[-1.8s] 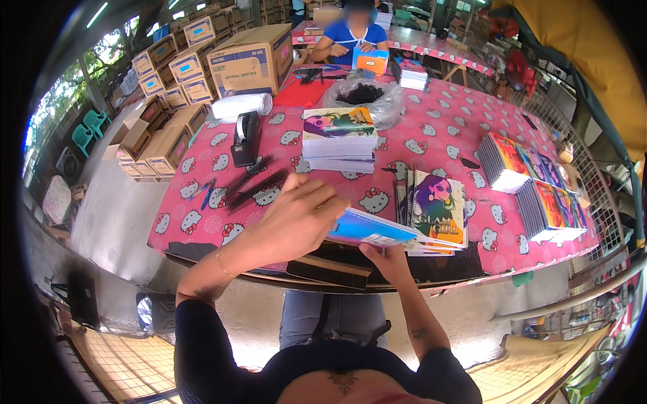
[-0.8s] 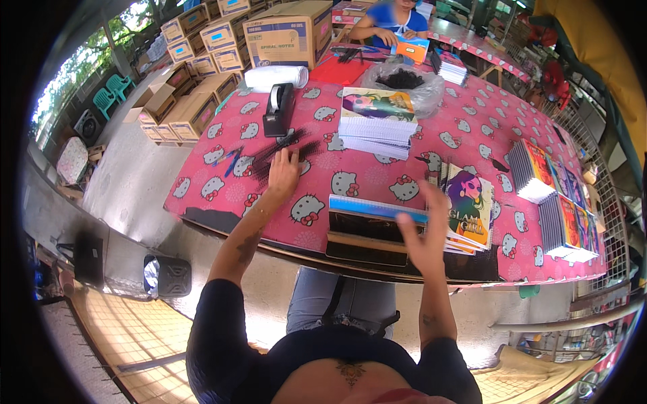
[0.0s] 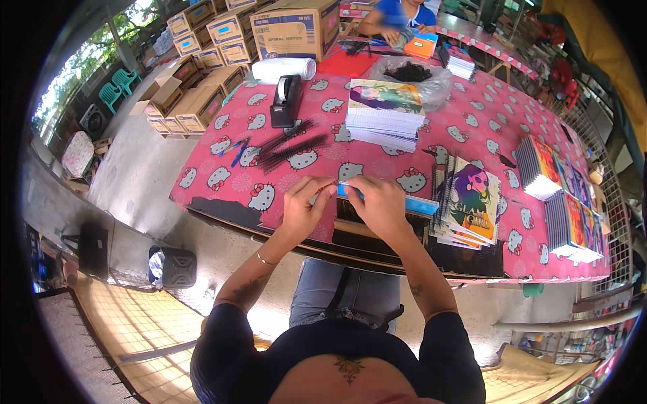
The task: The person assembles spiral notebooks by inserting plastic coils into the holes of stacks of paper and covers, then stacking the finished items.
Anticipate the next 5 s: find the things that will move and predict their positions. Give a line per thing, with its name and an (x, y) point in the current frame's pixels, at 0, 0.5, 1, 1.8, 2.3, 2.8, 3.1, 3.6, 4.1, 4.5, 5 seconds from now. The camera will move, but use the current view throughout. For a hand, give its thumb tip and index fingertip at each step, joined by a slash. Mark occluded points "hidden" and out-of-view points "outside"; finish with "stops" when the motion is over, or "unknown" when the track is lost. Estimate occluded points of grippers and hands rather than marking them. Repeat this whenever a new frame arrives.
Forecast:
Glam Girl notebook with blue back cover: (390, 200) (390, 199) (379, 202) (382, 204) (388, 208) (369, 203) (357, 198) (354, 194) (355, 195) (360, 192) (483, 200)
Glam Girl notebook with blue back cover: (385, 96) (385, 96) (385, 96) (385, 96) (385, 96) (385, 96) (385, 96) (385, 96) (385, 96) (385, 96) (400, 98)
black plastic spiral coil: (311, 196) (316, 184) (335, 190) (344, 193) (358, 193) (342, 190) (352, 189) (357, 187) (359, 190) (363, 188) (458, 192)
left hand: (331, 190)/(331, 179) (348, 193)/(343, 170) (358, 227)/(348, 191) (373, 211)/(373, 168) (382, 219)/(387, 178) (384, 226)/(390, 189) (387, 220)/(391, 181) (387, 238)/(397, 199) (393, 206)/(390, 199) (378, 190)/(378, 175) (377, 115)/(382, 109)
right hand: (348, 189)/(353, 186) (365, 192)/(365, 185) (380, 201)/(377, 186) (385, 206)/(382, 183) (408, 221)/(426, 186) (396, 215)/(403, 201) (389, 217)/(388, 210) (387, 215)/(391, 197) (404, 210)/(402, 203) (398, 207)/(411, 187) (486, 205)/(508, 193)

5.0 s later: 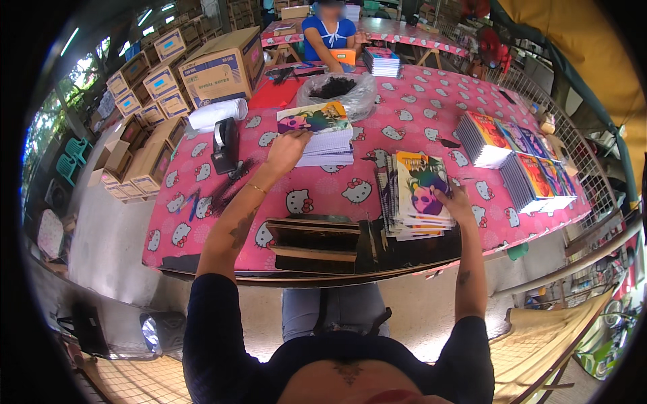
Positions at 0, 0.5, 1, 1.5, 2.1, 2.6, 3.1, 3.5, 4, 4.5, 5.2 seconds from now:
Glam Girl notebook with blue back cover: (313, 118) (338, 198) (326, 211) (306, 222) (335, 222) (322, 228) (328, 226) (326, 226) (326, 226) (312, 229) (319, 229)
black plastic spiral coil: hidden hidden hidden hidden hidden (236, 208) (255, 246) (250, 247) (254, 233) (273, 228) (301, 225)
left hand: (296, 141)/(299, 135) (307, 176)/(316, 166) (291, 206)/(303, 193) (288, 237)/(277, 215) (245, 194)/(240, 191) (251, 199)/(246, 194) (276, 237)/(271, 226) (270, 232)/(266, 230) (295, 233)/(277, 205) (302, 248)/(283, 213) (316, 256)/(311, 219)
right hand: (426, 189)/(445, 170) (351, 219)/(353, 204) (342, 228)/(341, 219) (332, 231)/(339, 208) (353, 231)/(359, 216) (342, 227)/(348, 198) (293, 226)/(292, 222) (291, 226)/(289, 221) (299, 227)/(297, 221) (324, 227)/(317, 218) (323, 231)/(316, 213)

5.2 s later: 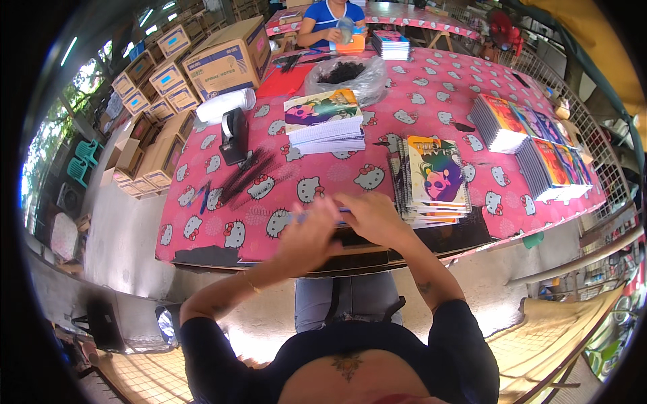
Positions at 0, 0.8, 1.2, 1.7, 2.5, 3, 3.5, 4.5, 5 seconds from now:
Glam Girl notebook with blue back cover: (339, 216) (335, 217) (327, 218) (325, 216) (325, 217) (443, 149) (436, 172) stops
Glam Girl notebook with blue back cover: (321, 109) (321, 109) (321, 109) (321, 109) (321, 109) (320, 107) (359, 194) (339, 217) (347, 206)
black plastic spiral coil: (318, 212) (327, 210) (322, 210) (325, 211) (326, 213) (416, 149) (412, 171) hidden hidden
black and brown cardboard stand: (346, 245) (346, 245) (346, 245) (346, 245) (346, 245) (346, 245) (346, 245) (328, 246) (347, 239)
left hand: (334, 244)/(330, 205) (349, 209)/(335, 166) (362, 245)/(362, 206) (370, 232)/(362, 193) (350, 222)/(359, 208) (318, 126)/(323, 115) (334, 177)/(348, 162) (288, 213)/(282, 196) (285, 175)/(280, 160)
right hand: (343, 218)/(336, 199) (363, 218)/(369, 197) (364, 222)/(359, 214) (371, 220)/(368, 205) (368, 215)/(373, 205) (441, 196)/(444, 168) (380, 227)/(383, 209) (361, 235)/(375, 211) (372, 212)/(387, 185)

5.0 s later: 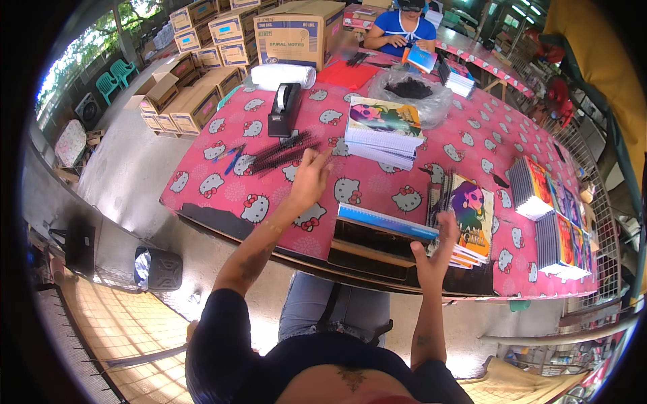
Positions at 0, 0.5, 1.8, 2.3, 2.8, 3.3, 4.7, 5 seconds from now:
Glam Girl notebook with blue back cover: (388, 222) (390, 223) (384, 222) (383, 221) (385, 224) (381, 227) (369, 223) (363, 220)
black plastic spiral coil: (308, 164) (303, 222) (320, 207) (324, 204) (338, 204) (348, 209) (359, 212) (367, 214)
left hand: (328, 167)/(329, 151) (332, 213)/(335, 201) (340, 212)/(340, 201) (351, 242)/(337, 199) (349, 240)/(339, 201) (359, 236)/(357, 195) (382, 247)/(396, 206) (395, 245)/(405, 203)
right hand: (410, 237)/(432, 215) (350, 209)/(351, 205) (353, 214)/(352, 208) (351, 208)/(354, 207) (375, 226)/(369, 213) (382, 232)/(380, 219) (397, 239)/(398, 226) (395, 242)/(393, 234)

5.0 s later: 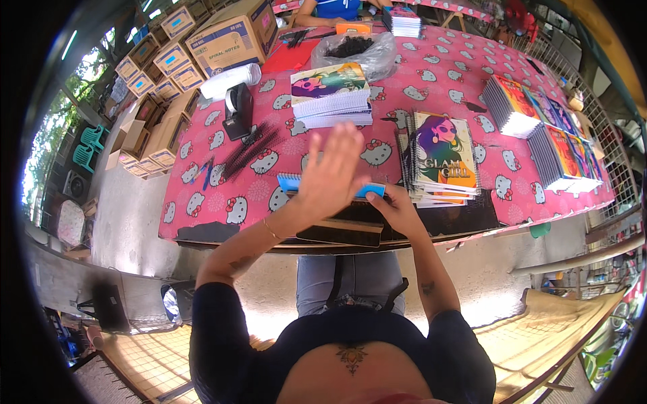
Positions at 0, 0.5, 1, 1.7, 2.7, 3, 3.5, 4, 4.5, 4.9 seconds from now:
Glam Girl notebook with blue back cover: (331, 187) (330, 185) (328, 187) (466, 117) (449, 151) stops
Glam Girl notebook with blue back cover: (329, 82) (329, 82) (329, 82) (329, 82) (386, 171) (344, 186) (350, 189) stops
black plastic spiral coil: (328, 180) (330, 179) (331, 180) (420, 101) (419, 149) stops
black plastic spiral coil: hidden hidden hidden hidden hidden hidden (251, 147) (247, 143) (282, 194) (277, 189)
left hand: (370, 201)/(365, 157) (369, 192)/(368, 173) (367, 190)/(364, 180) (353, 95)/(355, 81) (351, 163)/(361, 147) (326, 190)/(329, 164) (264, 155)/(260, 149) (262, 139)/(256, 133) (273, 198)/(268, 174) (286, 189)/(285, 177)
right hand: (371, 198)/(368, 192) (372, 195)/(370, 187) (384, 187)/(380, 184) (471, 149)/(483, 132) (392, 192)/(396, 179) (365, 203)/(376, 173) (371, 201)/(376, 183) (372, 199)/(377, 182) (372, 194)/(388, 167) (306, 188)/(306, 176)

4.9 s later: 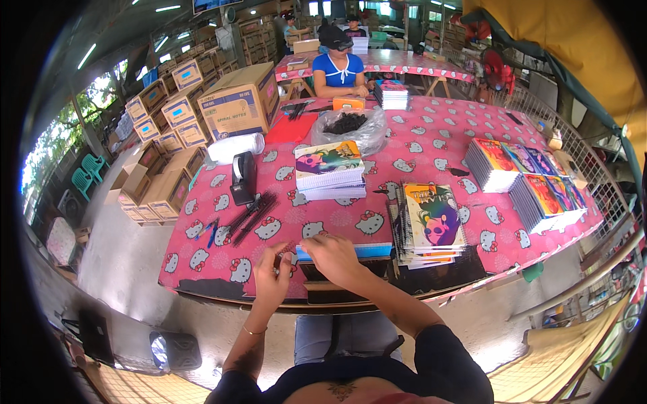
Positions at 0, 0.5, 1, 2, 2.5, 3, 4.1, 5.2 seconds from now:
Glam Girl notebook with blue back cover: (346, 251) (342, 252) (341, 253) (339, 255) (334, 254) (334, 255) (326, 255) (318, 253)
black plastic spiral coil: (280, 255) (279, 258) (277, 260) (295, 251) (302, 250) (321, 251) stops
black and brown cardboard stand: (346, 282) (346, 282) (346, 282) (346, 282) (346, 282) (346, 282) (330, 287) (334, 286)
left hand: (288, 255)/(287, 244) (289, 259)/(288, 250) (288, 256)/(285, 250) (321, 267)/(299, 234) (325, 259)/(308, 221) (338, 260)/(326, 227) (362, 269)/(357, 230) (341, 252)/(341, 245)
right hand: (306, 254)/(306, 244) (301, 253)/(304, 250) (299, 255)/(302, 251) (340, 257)/(334, 245) (342, 255)/(335, 246) (346, 260)/(342, 235) (360, 265)/(357, 258) (361, 260)/(367, 246)

